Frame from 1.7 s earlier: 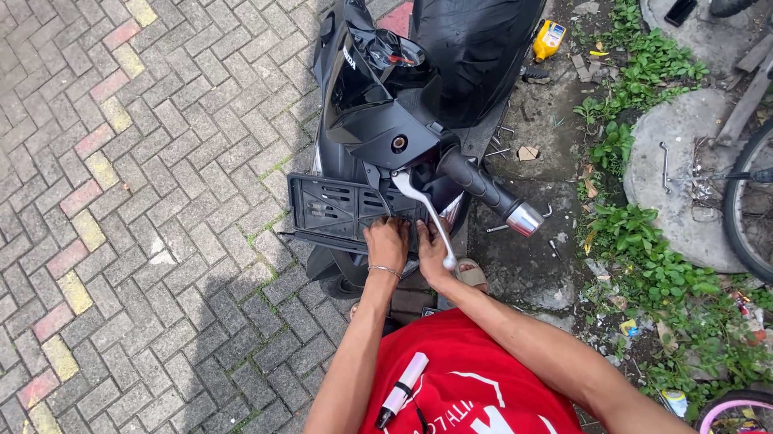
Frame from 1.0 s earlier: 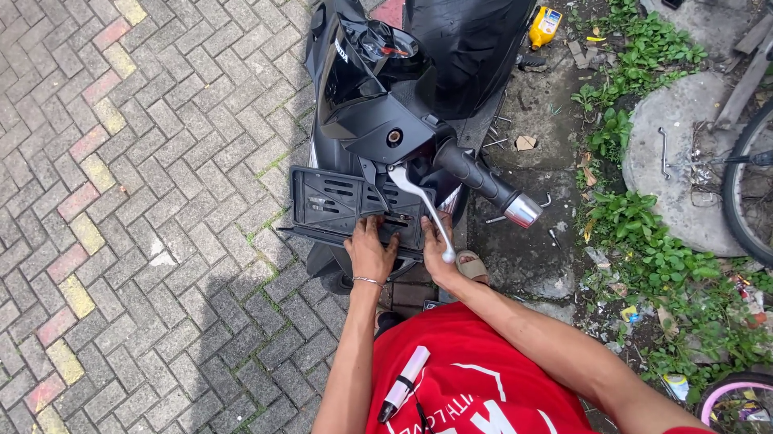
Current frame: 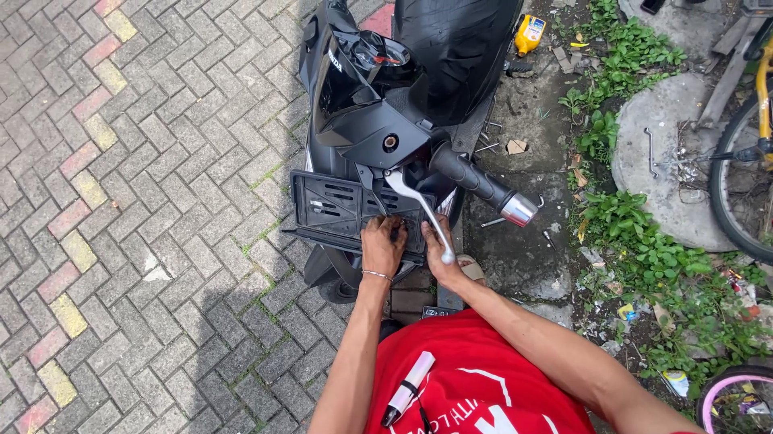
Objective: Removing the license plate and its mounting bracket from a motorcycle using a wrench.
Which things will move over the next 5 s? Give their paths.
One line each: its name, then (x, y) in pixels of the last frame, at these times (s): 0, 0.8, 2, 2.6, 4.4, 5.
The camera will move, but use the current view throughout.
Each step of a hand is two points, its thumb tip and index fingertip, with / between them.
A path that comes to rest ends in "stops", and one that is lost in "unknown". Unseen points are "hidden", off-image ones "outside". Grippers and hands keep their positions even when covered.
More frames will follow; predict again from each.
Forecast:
right hand: (423, 218)/(425, 222) (423, 217)/(427, 215) (419, 225)/(426, 220) (419, 221)/(431, 213) (441, 214)/(432, 224) (427, 222)/(421, 224)

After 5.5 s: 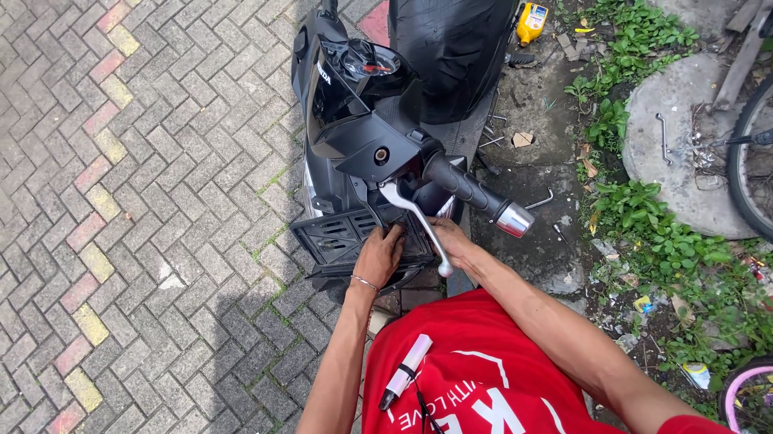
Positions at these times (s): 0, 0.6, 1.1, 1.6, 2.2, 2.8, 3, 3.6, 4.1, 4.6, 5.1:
black plastic license plate holder: (361, 240) (365, 246) (373, 258) stops

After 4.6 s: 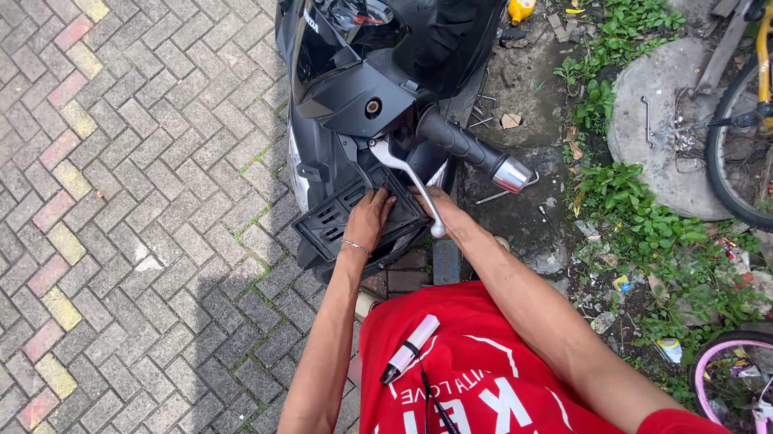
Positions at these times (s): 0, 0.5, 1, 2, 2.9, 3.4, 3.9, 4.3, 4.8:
left hand: (395, 201)/(386, 198) (390, 201)/(387, 197) (388, 201)/(385, 196) (389, 202)/(382, 203) (379, 201)/(381, 206) (378, 202)/(379, 208) (377, 202)/(378, 207) (376, 203)/(378, 208) (392, 213)/(387, 214)
right hand: (406, 187)/(406, 185) (406, 186)/(405, 183) (408, 191)/(405, 186) (405, 199)/(403, 192) (402, 198)/(402, 193) (406, 201)/(403, 195) (410, 206)/(407, 197) (410, 199)/(409, 194) (439, 188)/(438, 184)

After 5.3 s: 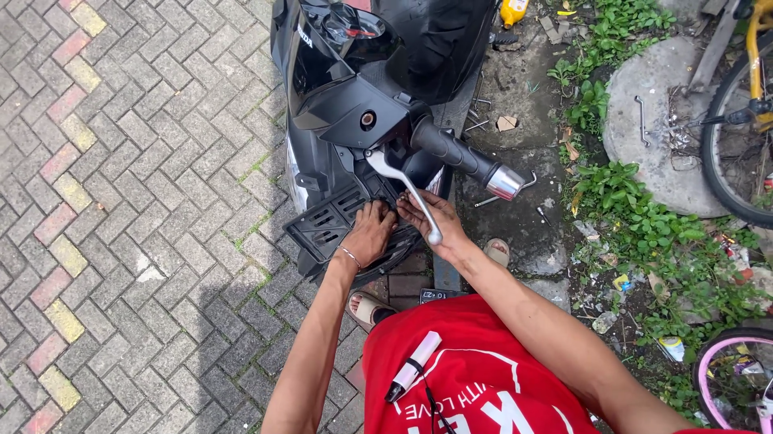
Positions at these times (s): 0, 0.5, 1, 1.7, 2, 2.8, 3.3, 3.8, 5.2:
left hand: (395, 225)/(389, 223) (383, 204)/(383, 207) (390, 206)/(387, 200) (390, 208)/(388, 203) (391, 211)/(388, 207) (389, 210)/(385, 201) (395, 208)/(390, 197) (390, 206)/(385, 202) (363, 215)/(361, 207)
right hand: (409, 195)/(405, 191) (397, 206)/(395, 197) (394, 201)/(392, 194) (389, 203)/(389, 198) (391, 204)/(383, 195) (389, 206)/(389, 200) (389, 204)/(391, 198) (396, 205)/(396, 197) (404, 200)/(403, 203)

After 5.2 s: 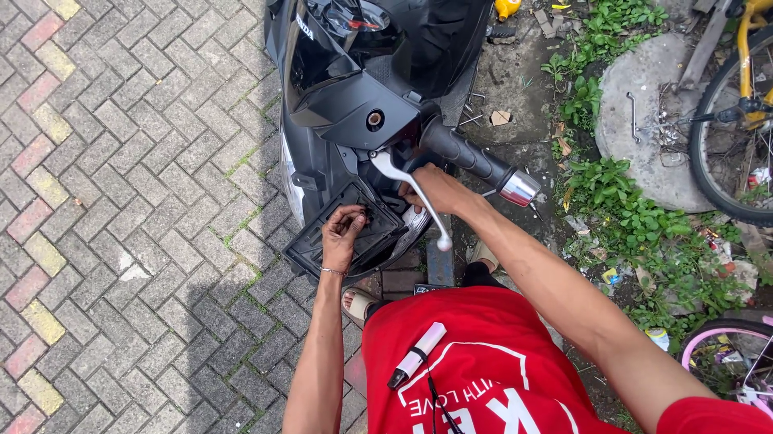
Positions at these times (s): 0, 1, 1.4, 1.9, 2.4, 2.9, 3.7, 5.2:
black plastic license plate holder: (343, 234) (340, 240) (343, 242) (350, 235) (342, 241) (337, 258) (339, 226) (342, 198)
left hand: (363, 215)/(361, 207) (379, 210)/(376, 202) (359, 188)/(354, 183) (320, 210)/(316, 207) (324, 197)/(327, 195) (316, 207)/(322, 207) (352, 182)/(354, 175) (298, 232)/(298, 227)
right hand: (406, 200)/(405, 203) (401, 205)/(398, 193) (390, 218)/(396, 193) (391, 217)/(400, 187) (380, 230)/(393, 195) (426, 205)/(403, 204) (403, 213)/(414, 206) (414, 213)/(418, 205)

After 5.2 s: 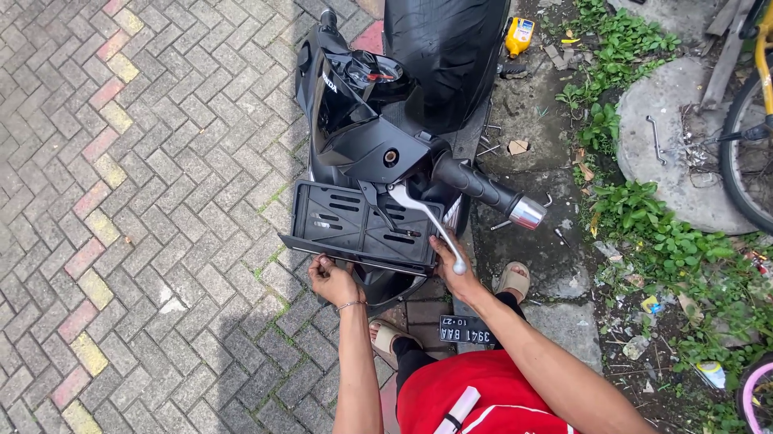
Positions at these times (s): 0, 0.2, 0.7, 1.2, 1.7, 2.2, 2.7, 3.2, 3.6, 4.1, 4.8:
left hand: (323, 260)/(323, 255) (331, 259)/(331, 255) (345, 264)/(348, 261) (399, 240)/(401, 240) (399, 236)/(400, 237) (401, 236)/(402, 236) (399, 234)/(396, 233) (394, 234)/(393, 236) (398, 238)/(397, 236) (402, 237)/(400, 237) (406, 240)/(406, 238)
right hand: (430, 239)/(435, 231) (433, 238)/(440, 226) (434, 244)/(438, 224) (426, 233)/(423, 235) (421, 233)/(423, 226) (421, 232)/(424, 225) (421, 231)/(420, 227) (422, 233)/(423, 227) (422, 234)/(425, 226) (421, 234)/(421, 229) (421, 233)/(420, 244)

